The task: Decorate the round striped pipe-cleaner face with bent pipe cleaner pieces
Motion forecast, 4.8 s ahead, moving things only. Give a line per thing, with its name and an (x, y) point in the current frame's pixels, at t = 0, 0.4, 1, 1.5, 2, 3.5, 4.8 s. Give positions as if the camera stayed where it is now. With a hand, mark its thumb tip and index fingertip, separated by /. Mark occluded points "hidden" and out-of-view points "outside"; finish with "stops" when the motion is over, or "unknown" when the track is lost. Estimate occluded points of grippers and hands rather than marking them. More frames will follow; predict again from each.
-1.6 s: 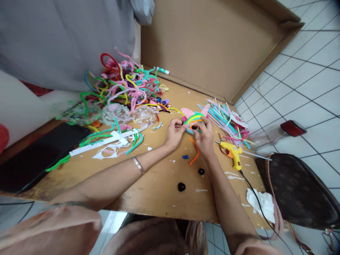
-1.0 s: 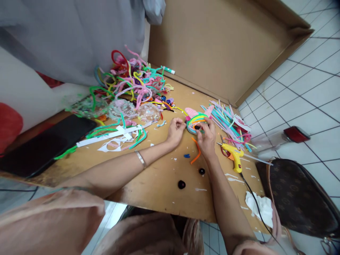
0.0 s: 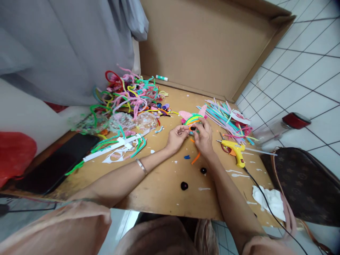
left hand: (192, 131)/(188, 130) (191, 131)/(188, 129) (191, 131)/(188, 129) (187, 131)/(181, 131) (179, 135)/(173, 138) (186, 135)/(186, 124) (184, 130)/(185, 125)
right hand: (195, 131)/(191, 127) (194, 131)/(191, 127) (194, 130)/(192, 125) (195, 130)/(196, 124) (220, 127)/(218, 141) (202, 129)/(203, 126) (207, 132)/(208, 127)

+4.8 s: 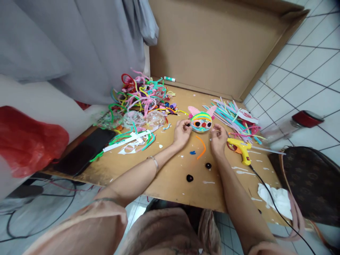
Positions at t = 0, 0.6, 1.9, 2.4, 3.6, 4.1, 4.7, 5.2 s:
teal pipe cleaner piece: (151, 142) (151, 142) (151, 142) (151, 142) (151, 142) (151, 142) (172, 133) (189, 125)
short orange pipe cleaner piece: hidden hidden hidden hidden (200, 133) (190, 147) (186, 149) (175, 155)
left hand: (191, 127)/(191, 123) (194, 126)/(194, 123) (194, 124)/(196, 125) (191, 124)/(192, 124) (194, 132)/(197, 129) (190, 134)/(193, 132) (151, 136)/(150, 139) (189, 123)/(188, 127)
right hand: (213, 129)/(214, 125) (211, 129)/(208, 124) (203, 130)/(198, 124) (204, 131)/(200, 125) (202, 132)/(201, 133) (191, 144)/(191, 147) (187, 146)/(186, 151) (205, 128)/(201, 126)

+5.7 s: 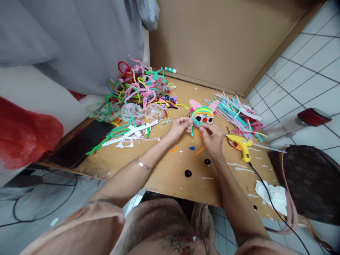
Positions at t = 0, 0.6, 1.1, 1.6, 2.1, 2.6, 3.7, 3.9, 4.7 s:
left hand: (195, 121)/(192, 122) (195, 122)/(193, 123) (196, 125)/(192, 126) (195, 126)/(188, 127) (195, 126)/(187, 127) (196, 127)/(192, 122) (199, 127)/(193, 117) stops
right hand: (201, 128)/(198, 127) (195, 128)/(195, 129) (194, 130)/(192, 130) (193, 133)/(189, 133) (199, 130)/(194, 132) (216, 121)/(217, 121) (210, 121)/(211, 122) stops

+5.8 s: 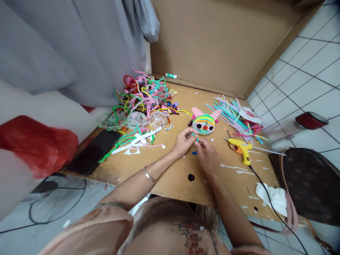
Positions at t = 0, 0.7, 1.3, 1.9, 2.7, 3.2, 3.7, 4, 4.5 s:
teal pipe cleaner piece: (195, 137) (190, 154) stops
dark purple tassel: hidden hidden (170, 107) (193, 128) (144, 149) (171, 145) (194, 156) (211, 157) (211, 138)
round pink ornament: hidden hidden hidden (190, 149) hidden hidden (205, 187) stops
left hand: (200, 136)/(197, 135) (183, 114)/(185, 115) (171, 97)/(171, 99) (202, 116)/(194, 122) (146, 122)/(144, 129) (177, 127)/(173, 135) (188, 133)/(186, 138) (209, 140)/(205, 137) (200, 114)/(199, 122)
right hand: (195, 142)/(194, 141) (195, 149)/(187, 150) (197, 148)/(190, 147) (190, 145)/(185, 139) (202, 200)/(203, 217) (198, 180)/(196, 181) (208, 156)/(203, 158) (209, 145)/(207, 146) (211, 135)/(213, 140)

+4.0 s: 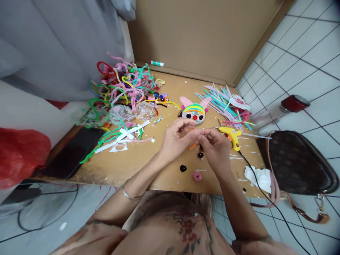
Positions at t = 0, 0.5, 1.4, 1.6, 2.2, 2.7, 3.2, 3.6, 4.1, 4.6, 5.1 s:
dark purple tassel: (201, 147) (200, 127) (196, 122) (196, 127) (196, 143) (196, 137) (195, 132) (194, 129) (200, 122) (206, 103) (201, 95)
left hand: (197, 130)/(194, 126) (188, 103)/(187, 111) (195, 122)/(197, 123) (184, 112)/(184, 116) (192, 105)/(186, 97) (206, 129)/(203, 130) (192, 121)/(186, 131) (182, 115)/(180, 126) (182, 119)/(184, 120) (177, 115)/(178, 117) (170, 113)/(170, 115)
right hand: (198, 135)/(196, 135) (201, 124)/(202, 129) (197, 122)/(196, 127) (194, 133)/(192, 139) (198, 142)/(196, 146) (202, 129)/(200, 133) (193, 127)/(192, 129) (196, 128)/(195, 131) (209, 110)/(209, 113) (212, 84)/(214, 88) (205, 77)/(207, 79)

